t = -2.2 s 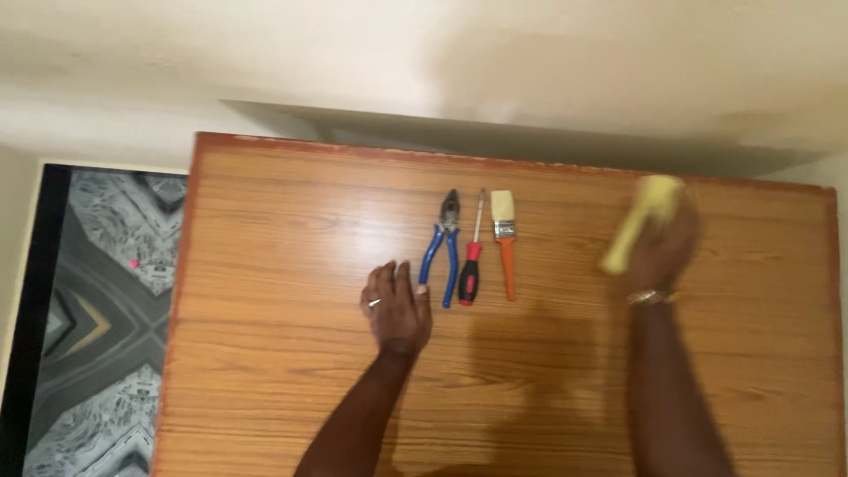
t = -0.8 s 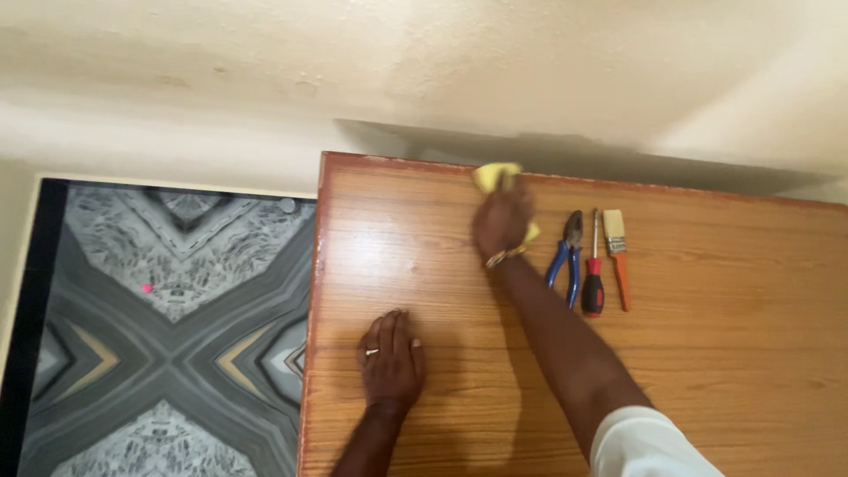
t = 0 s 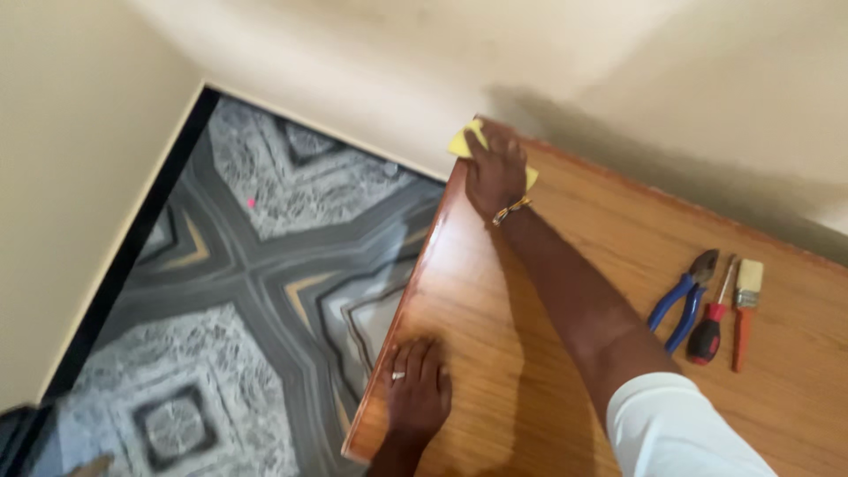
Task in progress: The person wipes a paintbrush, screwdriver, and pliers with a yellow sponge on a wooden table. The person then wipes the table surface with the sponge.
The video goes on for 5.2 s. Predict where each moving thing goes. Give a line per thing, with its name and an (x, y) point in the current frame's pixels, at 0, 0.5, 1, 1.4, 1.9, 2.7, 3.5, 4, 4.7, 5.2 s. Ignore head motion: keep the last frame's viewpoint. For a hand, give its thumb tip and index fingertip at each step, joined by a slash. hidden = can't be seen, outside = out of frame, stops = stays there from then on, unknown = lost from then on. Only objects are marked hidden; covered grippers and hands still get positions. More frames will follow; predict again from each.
yellow sponge cloth: (482, 148) (390, 326) outside (561, 438) (729, 441) (764, 460) outside outside outside outside
left hand: (442, 368)/(435, 341) (347, 380)/(326, 347) (400, 389)/(388, 363) (429, 401)/(417, 374) (429, 406)/(424, 377) (429, 403)/(423, 375) (467, 409)/(458, 380) (709, 467)/(720, 439) (703, 466)/(705, 433) (695, 464)/(695, 429)
right hand: (465, 168)/(463, 137) (382, 356)/(366, 323) outside (545, 459)/(560, 436) (710, 448)/(742, 432) (726, 454)/(763, 450) outside outside outside outside

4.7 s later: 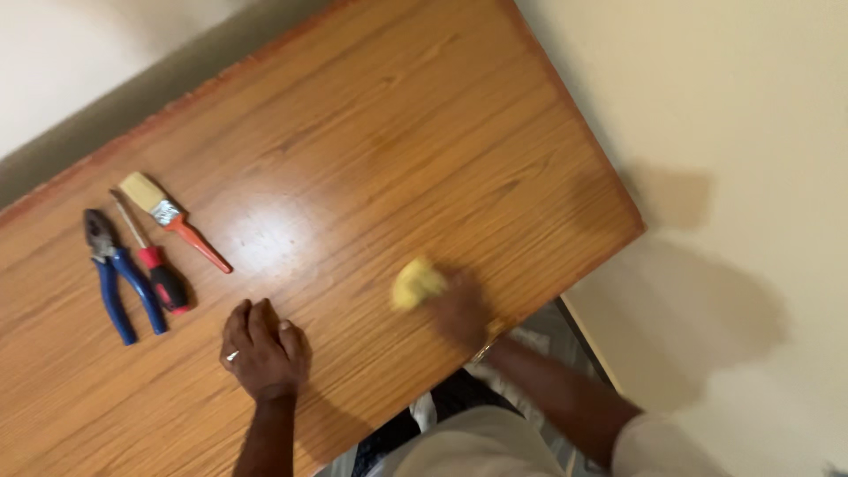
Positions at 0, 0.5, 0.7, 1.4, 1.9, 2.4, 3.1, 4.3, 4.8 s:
yellow sponge cloth: (420, 284) (417, 262) (337, 318) (310, 258) (297, 234) (275, 214) (303, 281) outside (299, 211)
left hand: (286, 325)/(261, 304) (285, 327)/(259, 307) (286, 328)/(261, 304) (278, 329)/(257, 303) (269, 333)/(241, 310) (273, 330)/(248, 307) (272, 327)/(245, 304) (270, 332)/(245, 311) (264, 330)/(239, 308)
right hand: (426, 296)/(419, 269) (449, 266)/(452, 238) (348, 312)/(333, 287) (304, 255)/(284, 240) (297, 231)/(280, 215) (291, 227)/(266, 219) (314, 296)/(294, 283) (407, 21)/outside (314, 213)/(290, 194)

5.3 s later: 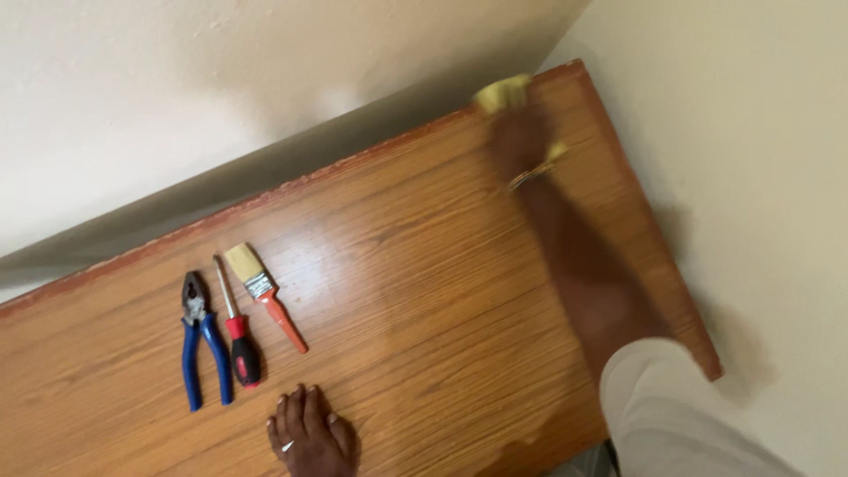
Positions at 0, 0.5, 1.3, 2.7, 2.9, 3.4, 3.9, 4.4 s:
yellow sponge cloth: (509, 102) (596, 74) (394, 333) (399, 412) (450, 288) (317, 407) outside (446, 416)
left hand: (332, 412)/(312, 387) (328, 416)/(307, 392) (342, 413)/(321, 385) (271, 398)/(180, 398) (270, 444)/(214, 434) (238, 474)/(217, 448) (238, 470)/(217, 445) (238, 465)/(213, 443)
right hand: (500, 136)/(504, 105) (586, 98)/(599, 64) (414, 348)/(386, 327) (417, 425)/(394, 408) (454, 310)/(448, 276) (335, 422)/(313, 398) outside (455, 423)/(454, 394)

